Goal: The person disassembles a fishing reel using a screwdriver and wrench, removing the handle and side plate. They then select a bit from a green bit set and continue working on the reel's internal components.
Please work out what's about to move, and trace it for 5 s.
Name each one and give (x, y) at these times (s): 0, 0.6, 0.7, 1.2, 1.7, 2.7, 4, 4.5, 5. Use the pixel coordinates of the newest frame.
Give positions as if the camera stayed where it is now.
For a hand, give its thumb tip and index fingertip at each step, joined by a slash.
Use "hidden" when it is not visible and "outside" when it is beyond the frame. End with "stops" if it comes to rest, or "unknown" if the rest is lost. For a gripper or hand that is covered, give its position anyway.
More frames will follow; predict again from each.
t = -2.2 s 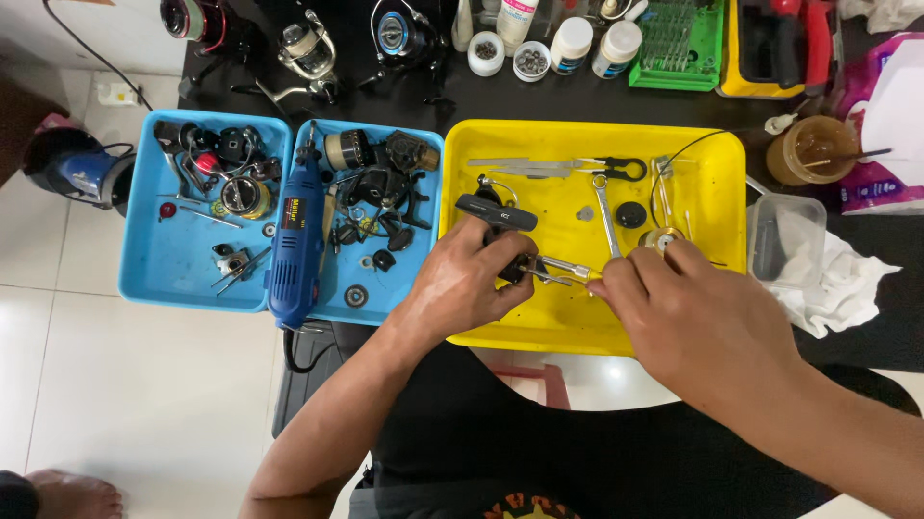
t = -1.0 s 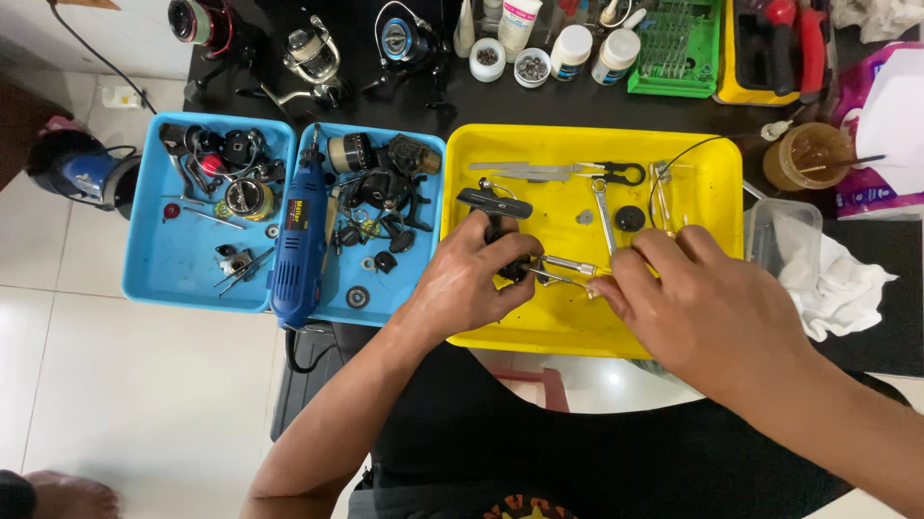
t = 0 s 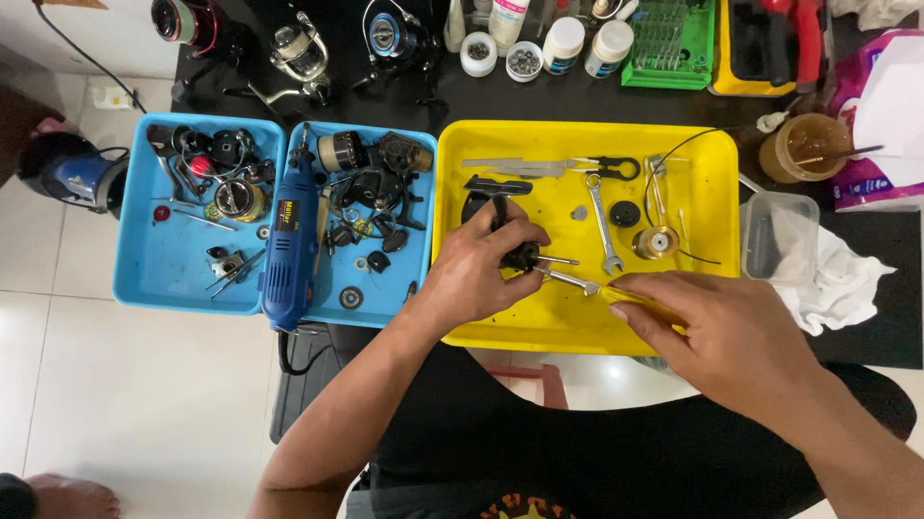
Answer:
black fishing reel body: (508, 236) (507, 237) (509, 238) (510, 240) (508, 242) (491, 233) (497, 234) (521, 236) (545, 248)
yellow-handled screwdriver: (609, 293) (601, 293) (600, 294) (590, 302) (575, 305) (576, 287) (586, 276) (651, 245) (604, 263)
black ring-shaped reel cap: hidden hidden hidden hidden hidden hidden hidden (534, 249) (558, 262)
left hand: (542, 266)/(545, 237) (535, 273)/(545, 238) (537, 272)/(545, 237) (545, 257)/(539, 242) (531, 267)/(532, 256) (517, 255)/(514, 239) (527, 258)/(523, 235) (566, 274)/(555, 244) (565, 291)/(581, 209)
right hand: (625, 319)/(621, 285) (612, 317)/(609, 285) (615, 320)/(611, 285) (602, 324)/(596, 295) (610, 323)/(584, 293) (579, 298)/(612, 298) (587, 285)/(610, 268) (624, 270)/(634, 247) (566, 284)/(563, 233)

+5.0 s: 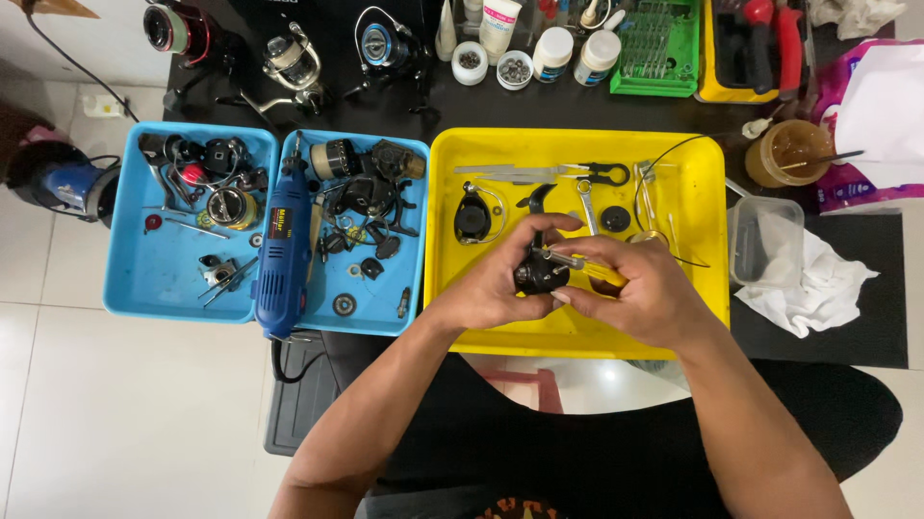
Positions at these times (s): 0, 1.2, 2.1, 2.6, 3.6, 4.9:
black fishing reel body: (537, 257) (537, 256) (484, 252) (495, 280) (505, 284) (535, 267)
yellow-handled screwdriver: (595, 271) (610, 252) (570, 190) (551, 206) (603, 227) (619, 245)
black ring-shaped reel cap: (550, 271) (568, 262) (556, 204) (539, 210) stops
left hand: (558, 299)/(572, 219) (558, 296)/(551, 258) (520, 288)/(506, 247) (532, 313)/(526, 278) (545, 321)/(542, 290) (582, 301)/(561, 260)
right hand: (558, 292)/(554, 242) (578, 282)/(575, 237) (557, 222)/(569, 191) (541, 227)/(552, 200) (579, 241)/(580, 220) (596, 264)/(584, 248)

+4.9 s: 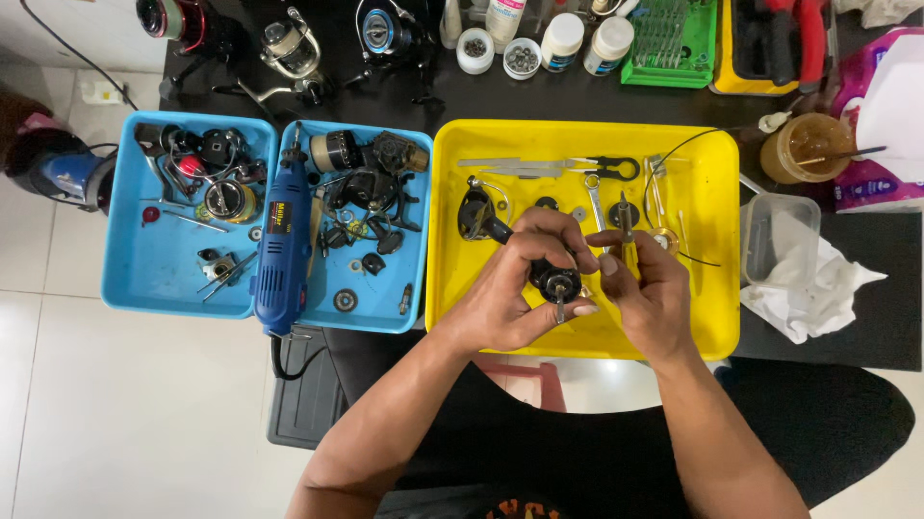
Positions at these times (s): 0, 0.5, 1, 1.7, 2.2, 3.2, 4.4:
black fishing reel body: (543, 270) (545, 289) (550, 291) (551, 283) (545, 284) (538, 245) (542, 233)
yellow-handled screwdriver: (628, 244) (625, 243) (622, 243) (620, 241) (618, 241) (618, 242) (589, 251)
left hand: (591, 306)/(570, 263) (606, 332)/(583, 284) (605, 327)/(581, 279) (604, 318)/(582, 269) (603, 316)/(587, 276) (514, 229)/(552, 213) (524, 202)/(570, 233)
right hand: (605, 263)/(592, 247) (606, 258)/(593, 239) (600, 258)/(595, 240) (594, 263)/(593, 242) (598, 260)/(591, 242) (595, 267)/(581, 248) (571, 272)/(570, 265)

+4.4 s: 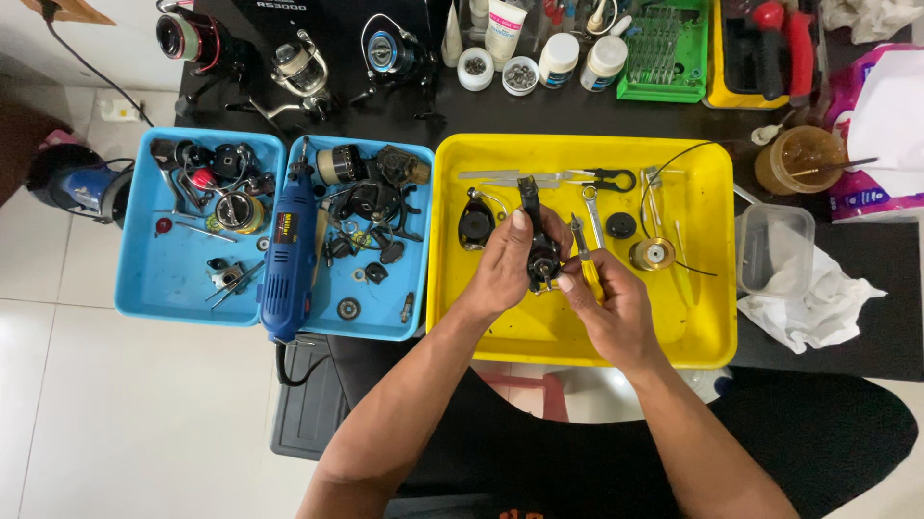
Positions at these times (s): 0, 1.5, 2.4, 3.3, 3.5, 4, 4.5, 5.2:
black fishing reel body: (539, 242) (540, 247) (541, 251) (541, 253) (542, 251) (543, 252) (543, 253) (513, 240)
yellow-handled screwdriver: (586, 259) (587, 261) (589, 264) (589, 264) (588, 264) (588, 264) (588, 264) (633, 243)
left hand: (521, 212)/(567, 242) (523, 213)/(569, 245) (522, 216)/(573, 251) (524, 215)/(580, 249) (523, 216)/(579, 247) (520, 214)/(577, 241) (521, 217)/(576, 244) (537, 217)/(542, 215)
right hand: (569, 280)/(568, 274) (565, 284)/(567, 277) (566, 289)/(571, 284) (564, 291)/(571, 287) (566, 290)/(571, 286) (567, 291)/(573, 287) (567, 290)/(573, 286) (622, 254)/(621, 270)

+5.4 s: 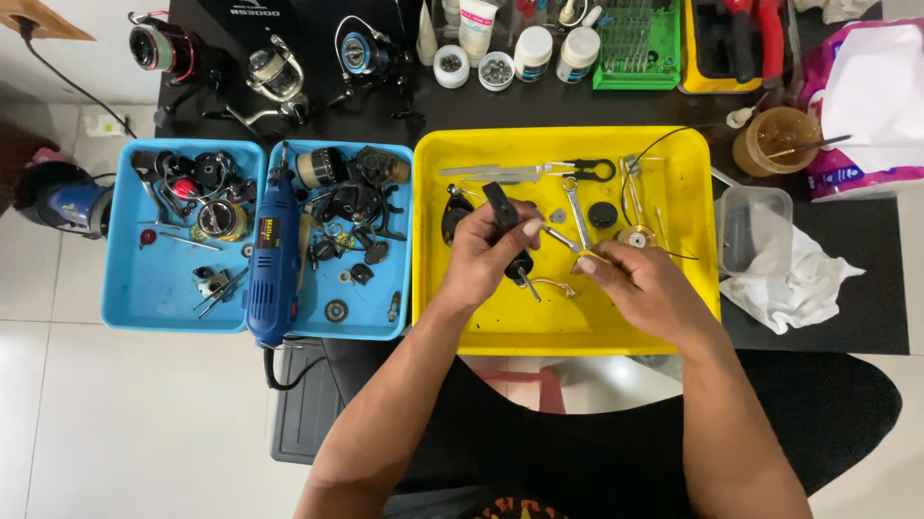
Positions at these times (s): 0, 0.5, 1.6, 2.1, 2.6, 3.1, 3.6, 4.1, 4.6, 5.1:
black fishing reel body: (510, 241) (496, 236) (541, 245) (551, 176) (547, 165) (550, 173) (570, 132) (563, 134) (541, 183) (495, 240)
yellow-handled screwdriver: (586, 254) (607, 259) (587, 245) (590, 169) hidden hidden hidden (580, 124) (557, 148) (530, 177)
green screwdriver bit set case: (638, 42) (638, 42) (638, 42) (638, 42) (638, 42) (644, 62) (654, 55) (662, 68) (616, 166) (578, 224)
left hand: (532, 224)/(535, 211) (526, 218)/(525, 217) (562, 247)/(553, 245) (575, 173)/(579, 175) (574, 161)/(573, 165) (577, 170)/(569, 177) (595, 112)/(591, 119) (590, 101)/(589, 120) (576, 171)/(547, 190) (527, 229)/(506, 242)
right hand: (585, 260)/(590, 284) (603, 258)/(611, 290) (577, 252)/(573, 256) (588, 188)/(595, 203) (639, 84)/(635, 77) (635, 96)/(625, 103) (651, 96)/(627, 103) (660, 125)/(633, 131) (616, 242)/(602, 236) (579, 302)/(594, 283)

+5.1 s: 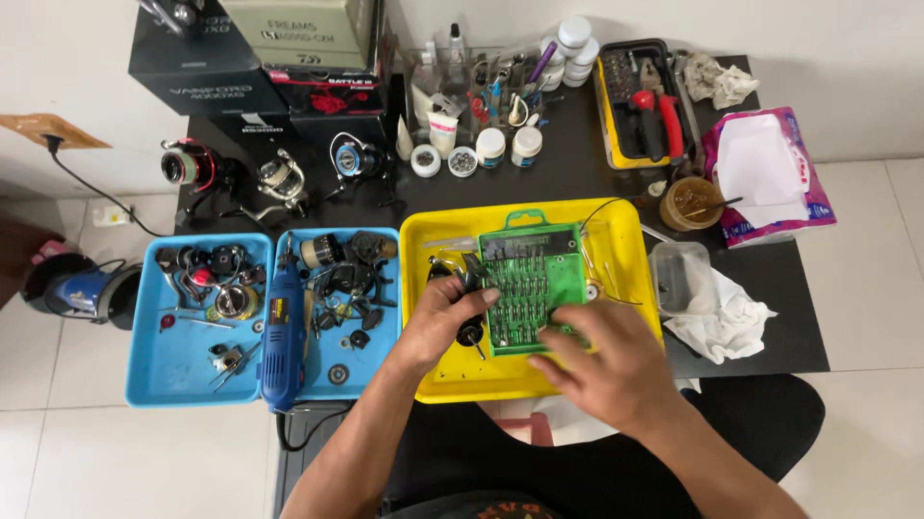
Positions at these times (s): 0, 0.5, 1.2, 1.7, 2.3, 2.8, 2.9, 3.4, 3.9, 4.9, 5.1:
yellow-handled screwdriver: (492, 254) (468, 285) stops
green screwdriver bit set case: (533, 288) (554, 304) (556, 297) stops
left hand: (494, 295)/(478, 307) (506, 305)/(495, 320) (493, 297)/(497, 315) (493, 295)/(495, 314) (495, 297)/(499, 313) (498, 301)/(500, 308) (500, 302)/(499, 307) (498, 298)/(498, 307) (500, 301)/(500, 311) stops
right hand: (539, 351)/(548, 336) (600, 309)/(619, 262) (610, 298)/(622, 250) (610, 298)/(622, 250) (615, 297)/(625, 251) (612, 296)/(626, 249) (613, 295)/(624, 248) (608, 295)/(625, 245) (593, 304)/(626, 243) (568, 326)/(629, 243) (571, 326)/(631, 246)

